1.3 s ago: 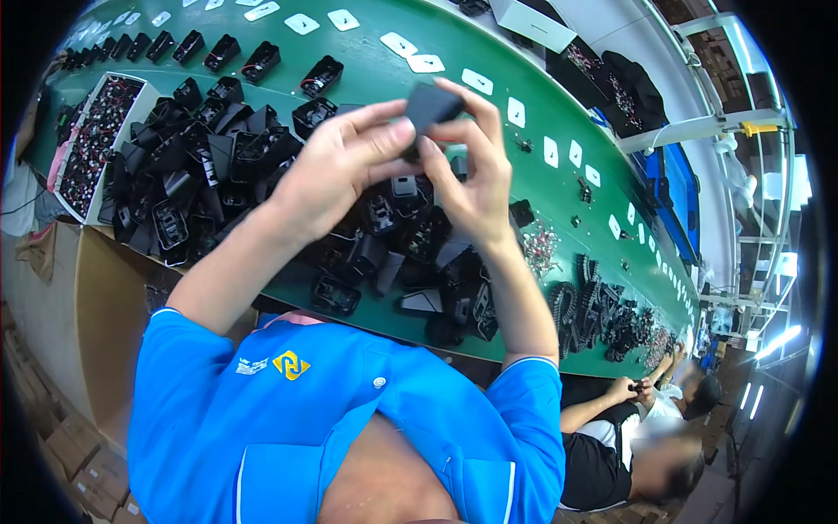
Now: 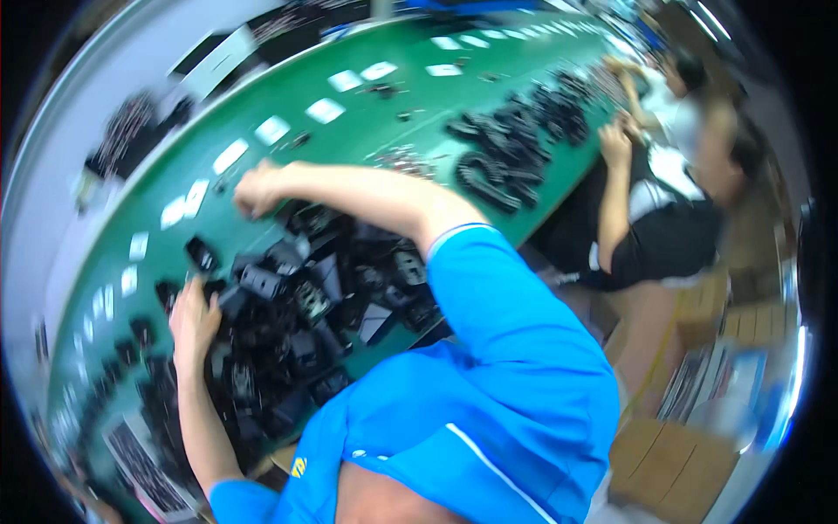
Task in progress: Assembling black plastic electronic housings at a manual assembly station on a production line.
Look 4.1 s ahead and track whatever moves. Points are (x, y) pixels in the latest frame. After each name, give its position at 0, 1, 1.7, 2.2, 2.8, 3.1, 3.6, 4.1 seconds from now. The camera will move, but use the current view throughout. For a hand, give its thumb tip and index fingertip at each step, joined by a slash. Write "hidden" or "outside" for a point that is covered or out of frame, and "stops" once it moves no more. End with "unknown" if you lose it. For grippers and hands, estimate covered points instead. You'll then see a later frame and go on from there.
black plastic housing: hidden (171, 334) (221, 303) (231, 304) (261, 290) (260, 282) (197, 335) (203, 254)
small wired electronic component: hidden (245, 191) (259, 354) (276, 322) hidden hidden hidden hidden
left hand: (212, 297)/(203, 285) (169, 333)/(169, 299) (208, 313)/(218, 276) (214, 312)/(213, 271) (245, 314)/(232, 273) (290, 298)/(253, 258) (237, 323)/(223, 289) (193, 316)/(179, 300)
right hand: (263, 214)/(256, 210) (251, 201)/(255, 199) (267, 358)/(269, 351) (274, 337)/(272, 327) (278, 306)/(275, 307) (300, 284)/(292, 273) (261, 310)/(250, 300) (229, 259)/(223, 237)

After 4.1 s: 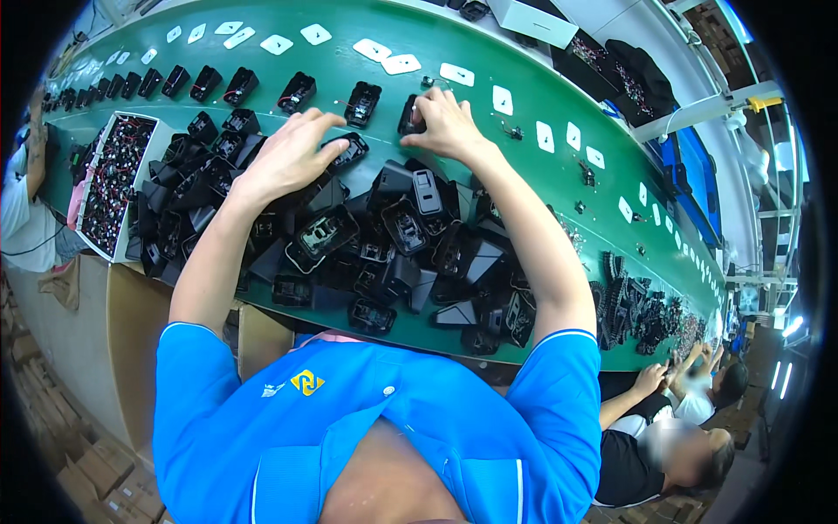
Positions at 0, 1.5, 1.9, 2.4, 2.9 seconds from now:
black plastic housing: (346, 152) (322, 144) (337, 184) (344, 177) (397, 174)
small wired electronic component: (428, 83) (428, 83) (427, 86) (428, 75) (405, 190)
left hand: (341, 139)/(343, 114) (307, 148)/(340, 121) (327, 189)/(368, 156) (312, 174)/(342, 136) (374, 178)/(386, 132)
right hand: (405, 140)/(420, 122) (438, 85)/(435, 80) (434, 88)/(431, 82) (421, 83)/(422, 78) (415, 204)/(411, 199)

